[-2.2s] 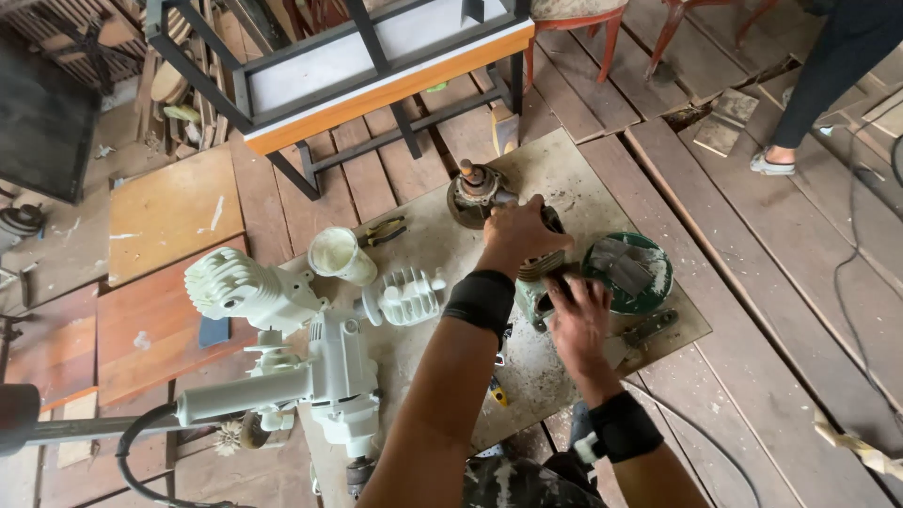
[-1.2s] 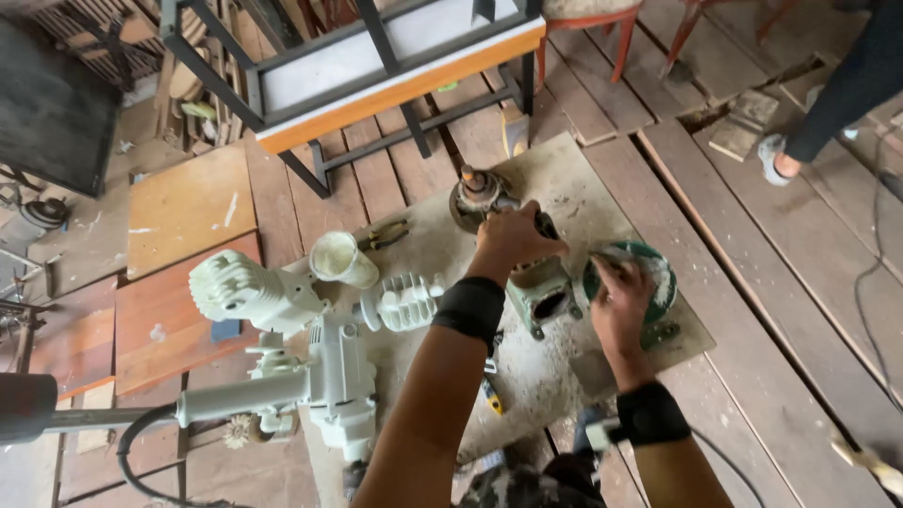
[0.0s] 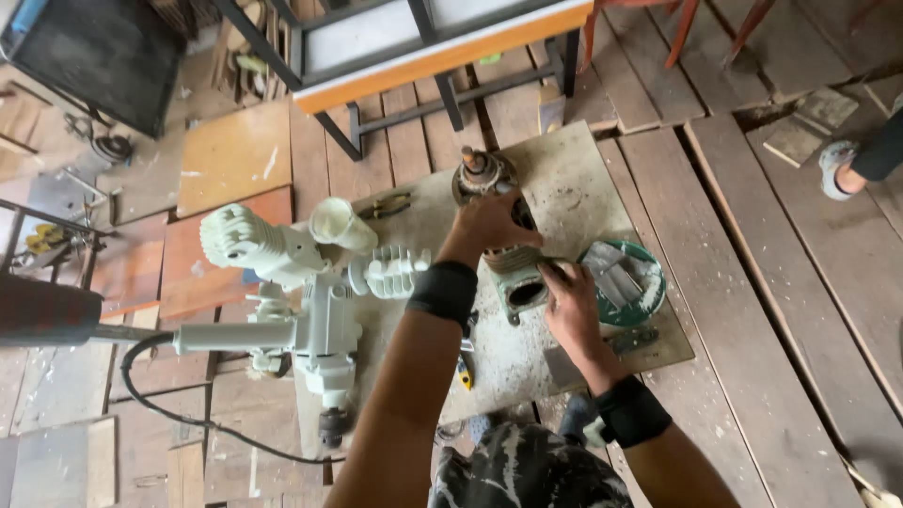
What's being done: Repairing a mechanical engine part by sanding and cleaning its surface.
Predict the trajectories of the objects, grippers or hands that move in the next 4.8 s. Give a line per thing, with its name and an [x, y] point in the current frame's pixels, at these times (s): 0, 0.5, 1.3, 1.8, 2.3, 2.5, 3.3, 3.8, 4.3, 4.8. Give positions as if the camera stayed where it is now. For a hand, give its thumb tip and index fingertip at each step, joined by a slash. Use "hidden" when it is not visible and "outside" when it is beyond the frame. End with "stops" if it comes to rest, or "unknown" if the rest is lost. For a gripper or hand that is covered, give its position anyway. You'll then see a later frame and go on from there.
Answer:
folded dark gray sandpaper: [562, 270] [552, 265] [553, 267] [554, 277] [549, 265] [551, 263] [553, 266] [557, 267] [548, 272] [537, 274]

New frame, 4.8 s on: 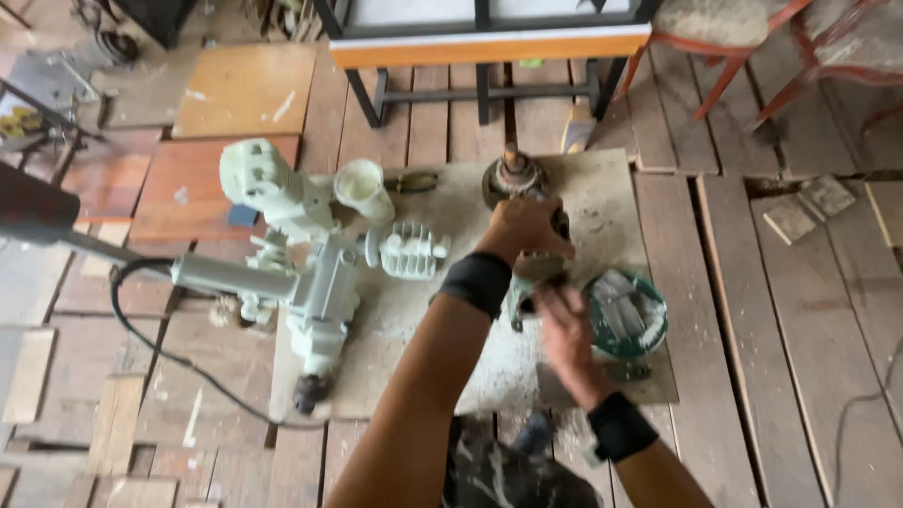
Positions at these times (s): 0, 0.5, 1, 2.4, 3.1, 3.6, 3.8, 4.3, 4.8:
folded dark gray sandpaper: [552, 285] [576, 281] [570, 286] [540, 280] [535, 280] [545, 278] [542, 257] [540, 262] [535, 269]
left hand: [570, 259]/[557, 211] [571, 260]/[558, 209] [566, 262]/[555, 211] [553, 269]/[547, 216] stops
right hand: [551, 305]/[542, 282] [577, 307]/[562, 287] [574, 303]/[567, 280] [544, 285]/[536, 263] [542, 287]/[537, 271] [548, 286]/[541, 262] [540, 260]/[537, 242] [534, 268]/[531, 250] [536, 264]/[531, 248]

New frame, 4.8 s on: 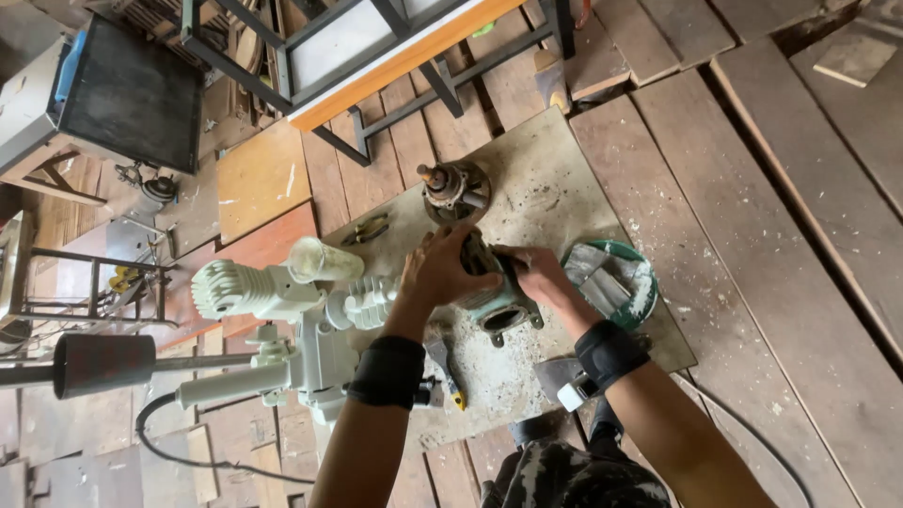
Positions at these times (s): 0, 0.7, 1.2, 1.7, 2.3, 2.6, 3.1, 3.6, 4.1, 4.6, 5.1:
folded dark gray sandpaper: [508, 267] [516, 282] [514, 285] [511, 302] [525, 300] [513, 267] [507, 261] [507, 263] [513, 269] [526, 284] [558, 276]
right hand: [507, 262]/[496, 248] [525, 296]/[506, 279] [528, 304]/[504, 283] [524, 337]/[503, 313] [536, 320]/[519, 296] [506, 261]/[495, 243] [496, 270]/[492, 249] [503, 260]/[493, 247] [508, 273]/[498, 256] [535, 292]/[520, 275] [571, 280]/[567, 260]

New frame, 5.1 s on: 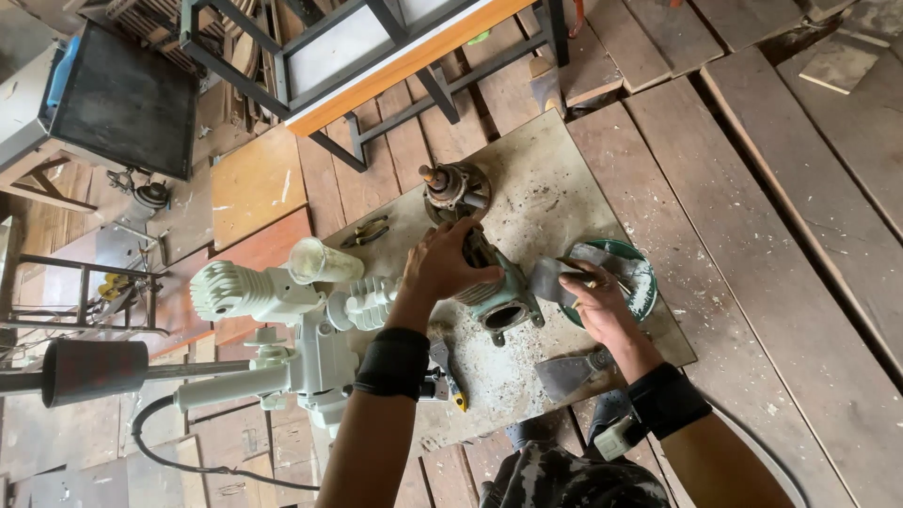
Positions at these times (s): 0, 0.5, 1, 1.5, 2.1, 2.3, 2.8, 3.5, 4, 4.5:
folded dark gray sandpaper: [553, 278] [543, 281] [530, 297] [536, 300] [516, 263] [522, 279] [534, 297] [517, 274] [517, 274] [522, 283]
right hand: [565, 282]/[562, 263] [536, 280]/[538, 276] [525, 299]/[521, 277] [536, 306]/[526, 286] [522, 261]/[512, 244] [528, 282]/[519, 271] [530, 299]/[521, 275] [521, 271]/[509, 256] [519, 277]/[510, 261] [517, 287]/[506, 263]

